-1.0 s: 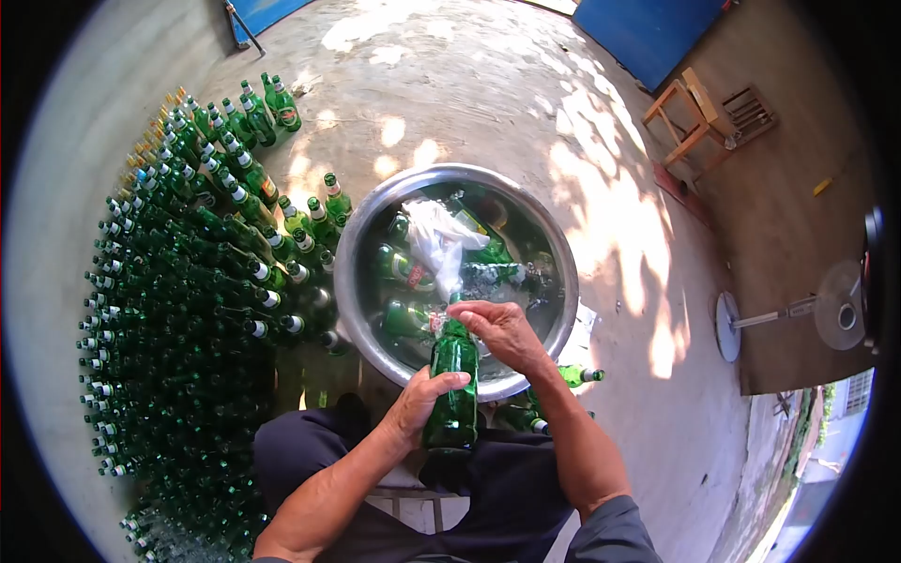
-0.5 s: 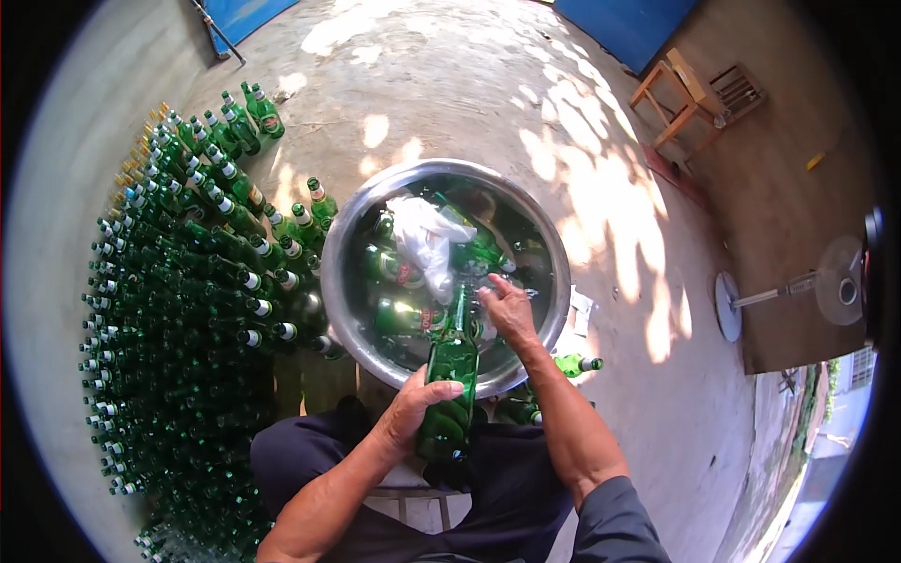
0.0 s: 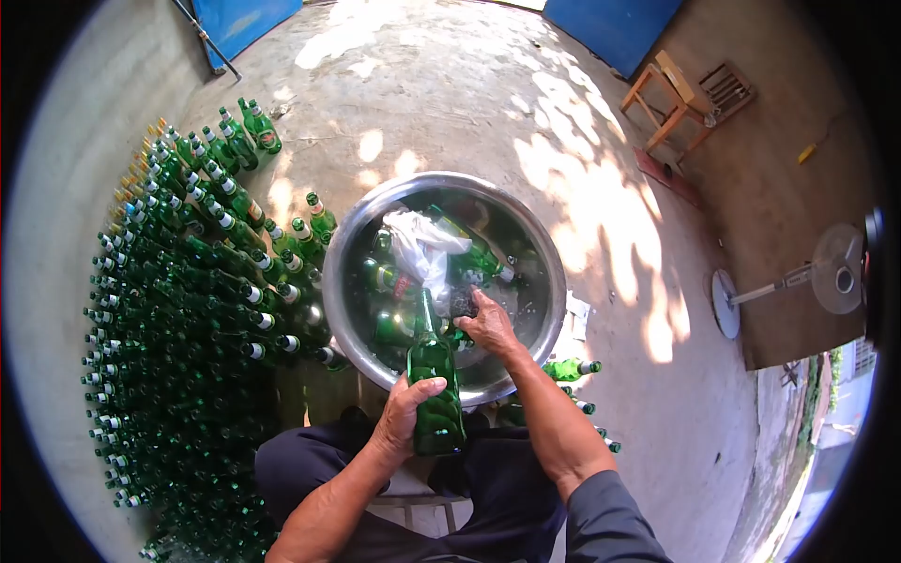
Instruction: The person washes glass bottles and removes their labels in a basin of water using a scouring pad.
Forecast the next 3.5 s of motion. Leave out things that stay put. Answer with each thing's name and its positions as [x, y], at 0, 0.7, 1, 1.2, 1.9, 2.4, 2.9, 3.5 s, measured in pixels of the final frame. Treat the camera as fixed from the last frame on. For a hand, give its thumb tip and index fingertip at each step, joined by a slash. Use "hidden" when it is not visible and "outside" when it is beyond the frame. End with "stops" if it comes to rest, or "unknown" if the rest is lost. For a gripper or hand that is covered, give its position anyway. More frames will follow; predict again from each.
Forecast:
green glass bottle: [432, 377] [440, 379] [442, 376] stops
steel wool scouring pad: [462, 301] [461, 298] [461, 300] [460, 291] [482, 287] [483, 289] [478, 281] [472, 288]
left hand: [438, 381]/[447, 376] [448, 385]/[455, 368] [450, 386]/[456, 365] [460, 394]/[452, 368] [462, 397]/[455, 360] [449, 397]/[464, 381] [466, 401]/[455, 361] [459, 394]/[451, 360]
right hand: [456, 320]/[474, 291] [452, 306]/[455, 315] [445, 311]/[462, 312] [439, 299]/[464, 279] [461, 287]/[450, 294] [479, 281]/[453, 287] [462, 279]/[450, 288] [453, 292]/[442, 297]

